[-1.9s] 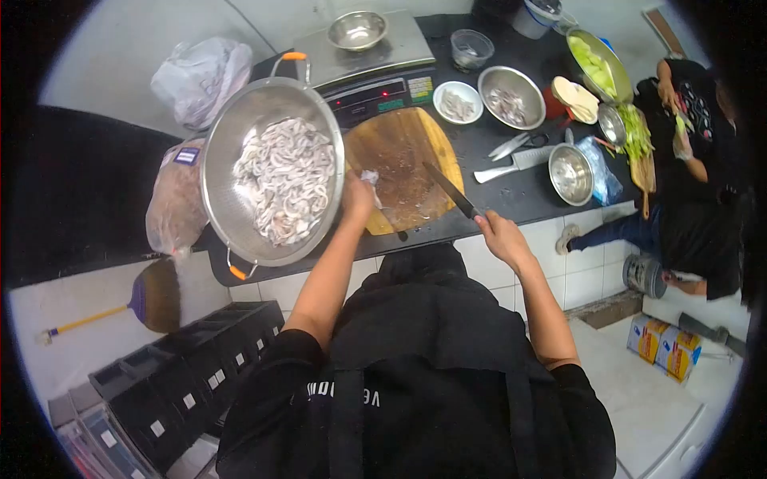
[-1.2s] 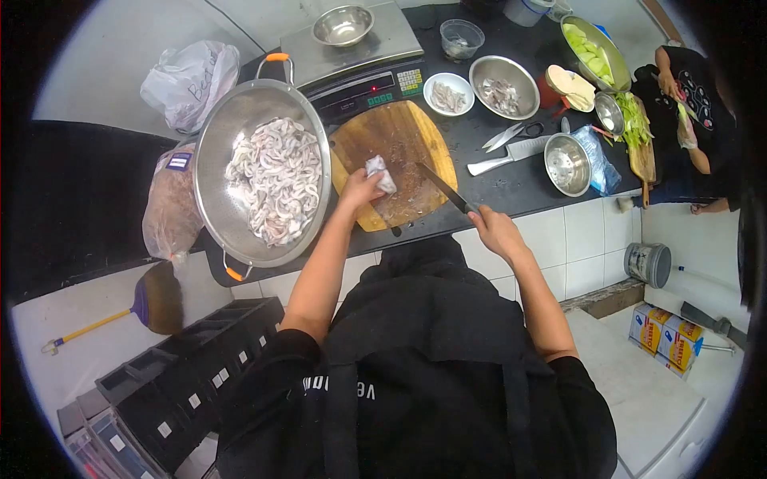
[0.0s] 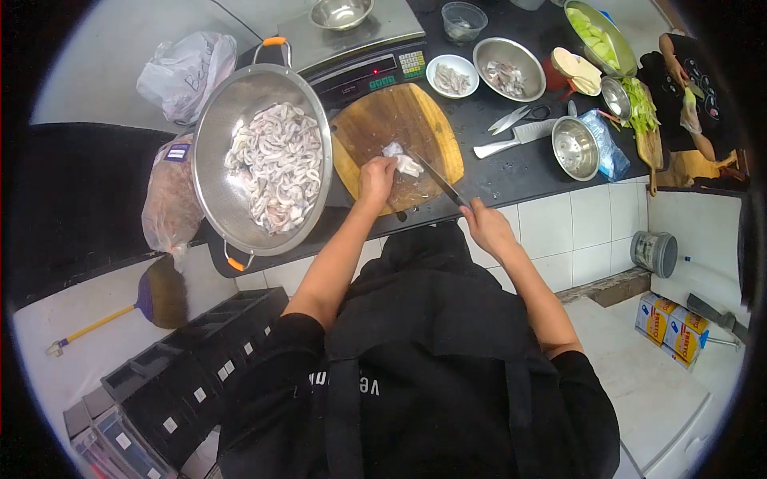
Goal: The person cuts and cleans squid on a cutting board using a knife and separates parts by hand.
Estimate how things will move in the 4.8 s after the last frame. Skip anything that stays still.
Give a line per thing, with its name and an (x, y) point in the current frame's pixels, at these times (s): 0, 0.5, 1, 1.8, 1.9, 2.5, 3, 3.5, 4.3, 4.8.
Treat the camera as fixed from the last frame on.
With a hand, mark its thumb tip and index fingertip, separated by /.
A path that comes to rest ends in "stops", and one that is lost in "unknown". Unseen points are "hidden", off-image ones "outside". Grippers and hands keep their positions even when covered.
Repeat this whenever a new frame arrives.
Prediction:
black-handled kitchen knife: (442, 183) (413, 164) (421, 163) (413, 163) (412, 164) (409, 162) (409, 161) (401, 156) (410, 163) (412, 164)
right hand: (464, 210)/(475, 212) (434, 192)/(444, 191) (440, 191)/(449, 192) (431, 189)/(441, 188) (431, 190)/(440, 189) (428, 189)/(438, 188) (425, 186)/(435, 186) (416, 181)/(426, 180) (428, 188)/(438, 189) (425, 192)/(436, 191)

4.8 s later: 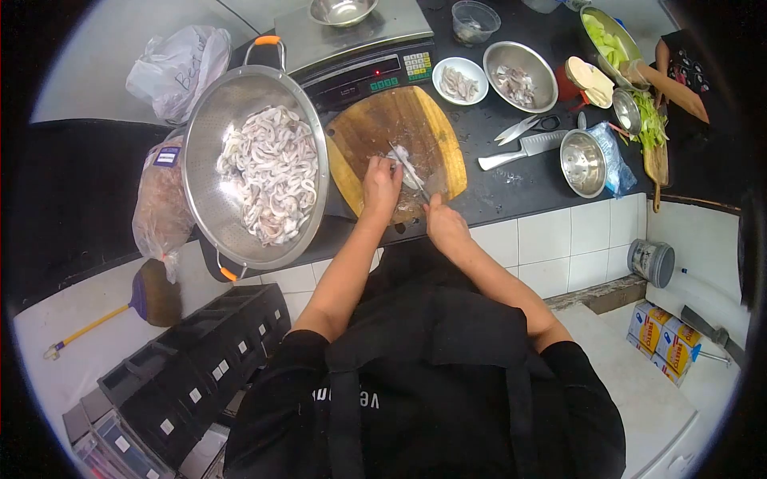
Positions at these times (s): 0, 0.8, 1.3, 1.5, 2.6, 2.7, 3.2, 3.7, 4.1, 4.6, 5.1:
black-handled kitchen knife: (413, 176) (423, 184) (414, 182) (418, 185) (465, 207) (452, 208) (454, 198) (445, 199) (460, 201) (440, 183) (442, 188)
small white squid body piece: (406, 169) (404, 167) (404, 169) (405, 169) (409, 165) (410, 166) (413, 161) (414, 162) (413, 160) (401, 162) (396, 155)
left hand: (398, 167)/(393, 165) (395, 170)/(393, 160) (397, 172)/(394, 162) (396, 172)/(393, 162) (391, 169)/(381, 161) (399, 170)/(388, 160) (397, 187)/(399, 173) (396, 176)/(386, 162) (371, 178)/(362, 160) (399, 166)/(381, 145) (403, 162)/(391, 142)
right hand: (426, 206)/(437, 205) (437, 210)/(448, 209) (428, 207)/(437, 208) (432, 210)/(439, 210) (483, 240)/(495, 238) (474, 240)/(486, 238) (476, 228)/(489, 228) (470, 225)/(482, 222) (487, 232)/(499, 231) (462, 192)/(476, 206) (477, 205)/(489, 222)

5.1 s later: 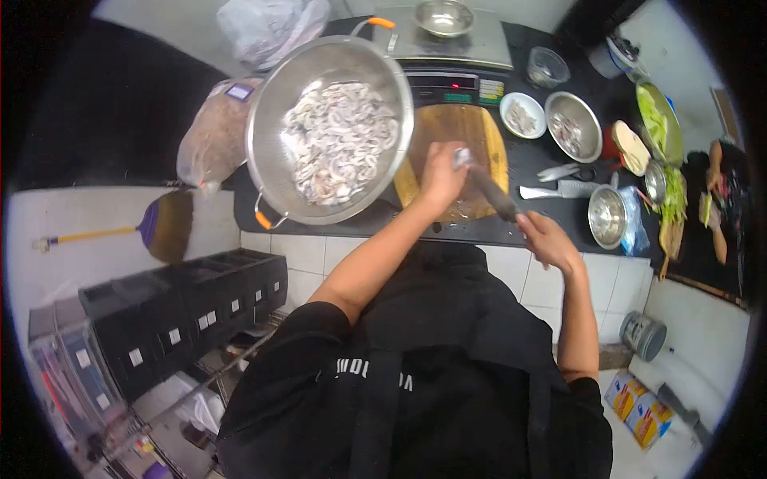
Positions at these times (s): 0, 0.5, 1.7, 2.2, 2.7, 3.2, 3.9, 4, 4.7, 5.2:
black-handled kitchen knife: (495, 195) (408, 177) (485, 160) (508, 180) (501, 187) (496, 163) (479, 152) stops
small white squid body piece: (461, 158) (340, 157) hidden hidden hidden hidden hidden hidden hidden hidden
squid head with long tentacles: hidden hidden (272, 82) (441, 36) (489, 117) (451, 169) (461, 151) (468, 155) (422, 166) (422, 166)
left hand: (466, 166)/(461, 146) (338, 173)/(330, 149) (268, 71)/(274, 72) outside (491, 117)/(501, 107) (430, 176)/(434, 163) (459, 169)/(461, 154) (467, 168)/(470, 151) (302, 109)/(303, 100) (304, 111)/(306, 100)
right hand: (521, 216)/(526, 236) (449, 199)/(469, 210) (514, 200)/(509, 217) (520, 207)/(519, 221) (512, 209)/(514, 220) (504, 202)/(512, 185) (507, 165)/(504, 158) (505, 156)/(500, 148) (451, 148)/(447, 135) (377, 134)/(373, 124)

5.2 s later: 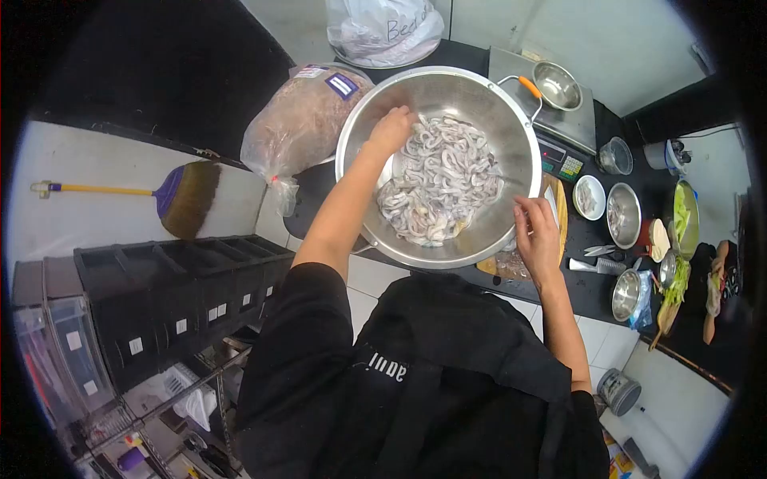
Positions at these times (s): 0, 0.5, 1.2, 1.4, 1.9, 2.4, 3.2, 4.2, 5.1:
left hand: (409, 133)/(414, 122) (391, 126)/(391, 122) (351, 184)/(334, 174) (350, 171)/(336, 160) (335, 156)/(322, 142) (333, 150)/(322, 128) (403, 131)/(394, 127) (377, 206)/(378, 201) (373, 210)/(373, 208)
right hand: (520, 210)/(519, 199) (452, 148)/(452, 146) (527, 150)/(540, 144) (530, 163)/(540, 161) (518, 182)/(527, 184) (523, 172)/(535, 153) (452, 201)/(455, 196) (443, 165)/(441, 165) (457, 157)/(456, 155)

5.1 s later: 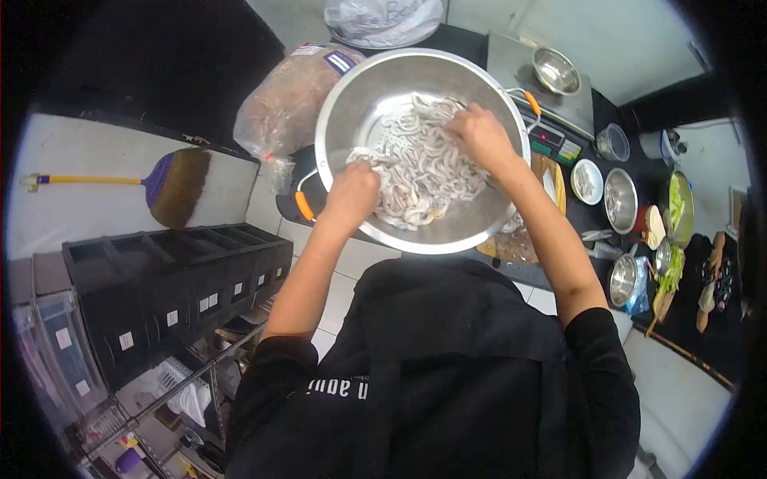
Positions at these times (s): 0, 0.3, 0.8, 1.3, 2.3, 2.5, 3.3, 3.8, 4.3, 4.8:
black-handled kitchen knife: (550, 189) (550, 189) (550, 189) (546, 212) (551, 272) (563, 260) (566, 237) (566, 232) (566, 229) (571, 224)
squid head with long tentacles: (513, 223) (513, 223) (513, 223) (536, 214) (537, 211) (543, 208) (547, 217) (545, 219) (538, 218) (530, 217)
left hand: (371, 188)/(371, 186) (400, 180)/(401, 173) (451, 203)/(452, 197) (521, 230)/(517, 215) (528, 222)/(529, 206) (538, 219)/(536, 206) (531, 218)/(528, 210) (526, 227)/(529, 221) (523, 204)/(523, 197) (509, 189)/(504, 172)
right hand: (458, 134)/(456, 132) (517, 151)/(515, 140) (569, 244)/(574, 237) (555, 247)/(561, 235) (573, 295)/(575, 292) (578, 291)/(579, 290) (580, 267)/(581, 267) (580, 262)/(581, 263) (581, 259)/(582, 259) (584, 254)/(585, 255)

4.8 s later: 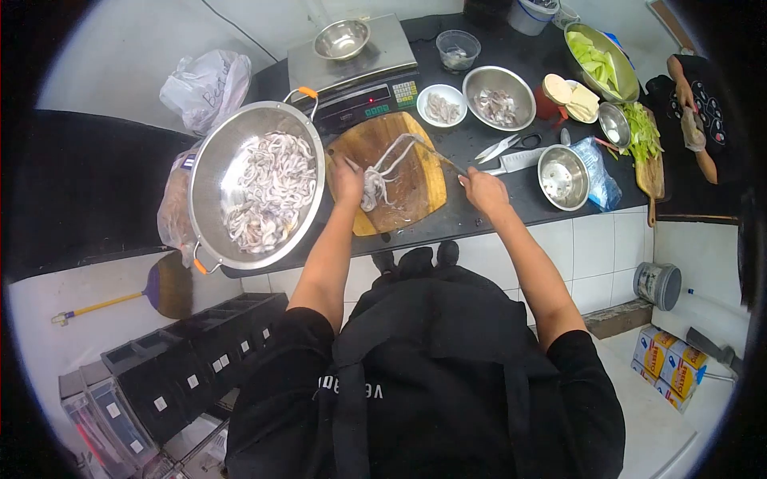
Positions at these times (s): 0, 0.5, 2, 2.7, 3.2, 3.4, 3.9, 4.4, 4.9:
black-handled kitchen knife: (442, 158) (443, 159) (440, 158) (441, 161) (443, 161) (441, 160) (440, 157) (430, 167) (422, 167)
left hand: (356, 167)/(344, 156) (370, 191)/(371, 183) (363, 172)/(358, 168) (368, 182)/(365, 180) (370, 176)/(363, 171) (373, 177)/(367, 170) (372, 182)/(371, 179) (377, 175)/(381, 164) (370, 178)/(364, 175)
right hand: (463, 179)/(473, 178) (460, 180)/(469, 178) (457, 181)/(465, 179) (457, 182)/(465, 181) (457, 183)/(466, 181) (457, 184)/(466, 182) (455, 180)/(465, 178) (441, 184)/(451, 184) (428, 182)/(438, 185)

